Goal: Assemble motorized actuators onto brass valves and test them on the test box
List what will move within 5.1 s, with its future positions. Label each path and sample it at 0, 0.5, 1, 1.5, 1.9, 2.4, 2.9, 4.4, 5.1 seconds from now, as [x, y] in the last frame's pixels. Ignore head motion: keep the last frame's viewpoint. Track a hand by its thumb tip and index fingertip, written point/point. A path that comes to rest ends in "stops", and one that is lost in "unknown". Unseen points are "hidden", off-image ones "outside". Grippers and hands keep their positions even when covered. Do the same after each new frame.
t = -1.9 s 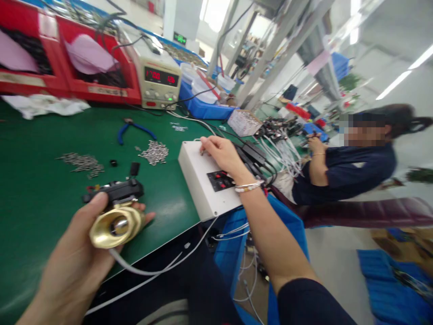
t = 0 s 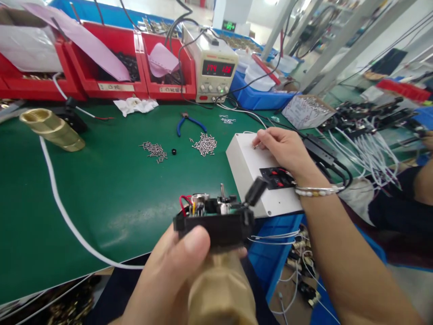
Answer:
brass valve with black actuator: hidden [218, 234] [216, 240] [216, 243] [219, 243] [211, 232] [212, 236] [220, 240] [219, 235]
right hand: [255, 128]/[254, 144] [246, 138]/[252, 141] [246, 139]/[252, 142] [248, 143]/[252, 143] [249, 142]/[252, 143] [249, 142]/[252, 142] [248, 142]/[252, 143] [252, 131]/[254, 146] [253, 130]/[254, 145]

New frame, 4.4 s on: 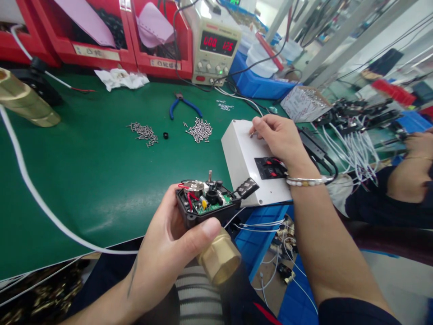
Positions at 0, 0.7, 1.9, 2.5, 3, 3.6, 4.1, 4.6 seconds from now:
brass valve with black actuator: [211, 226] [210, 221] [201, 217] [202, 218] [202, 219] [203, 222] [205, 225] [206, 225]
left hand: [224, 210]/[203, 190] [226, 215]/[202, 193] [191, 183]/[206, 196] [191, 183]/[208, 196] [190, 185]/[210, 198] [190, 185]/[207, 196] [197, 184]/[209, 197] [197, 185]/[208, 199]
right hand: [251, 116]/[251, 134] [252, 115]/[251, 133] [249, 116]/[251, 133] [251, 110]/[251, 134] [246, 129]/[250, 129] [243, 132]/[246, 129] [244, 120]/[250, 131] [244, 118]/[252, 133]

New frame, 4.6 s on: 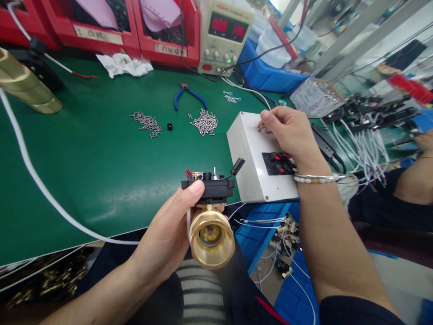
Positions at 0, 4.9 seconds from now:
brass valve with black actuator: [211, 219] [221, 212]
left hand: [204, 178]/[214, 192] [206, 204]/[227, 188]

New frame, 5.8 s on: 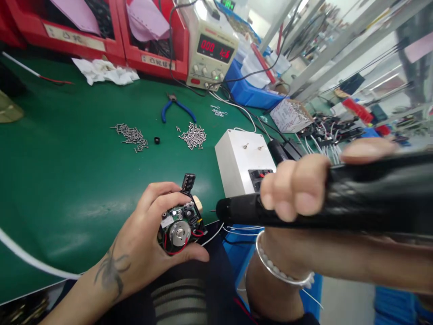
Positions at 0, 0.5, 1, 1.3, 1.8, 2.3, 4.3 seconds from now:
brass valve with black actuator: [181, 225] [173, 216] [176, 217] [180, 218] [191, 232] [197, 234] [198, 228]
black electric screwdriver: hidden [301, 186] [290, 187] [280, 173] [288, 137] [257, 122] hidden
left hand: [208, 244]/[190, 202] [187, 216]/[181, 196] [189, 218]/[184, 197] [193, 218]/[187, 197] [203, 226]/[197, 199] [200, 230]/[201, 195] [203, 225]/[205, 207]

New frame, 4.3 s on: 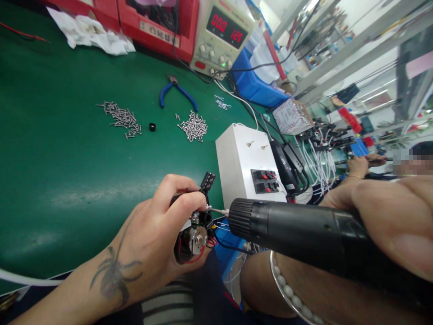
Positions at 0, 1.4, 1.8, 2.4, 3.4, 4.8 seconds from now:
brass valve with black actuator: [195, 231] [197, 235] [196, 235] [170, 203] [188, 289] hidden
left hand: [201, 227]/[204, 208] [199, 229]/[207, 210] [201, 231]/[206, 208] [195, 216]/[159, 150] [179, 213]/[211, 249] unknown

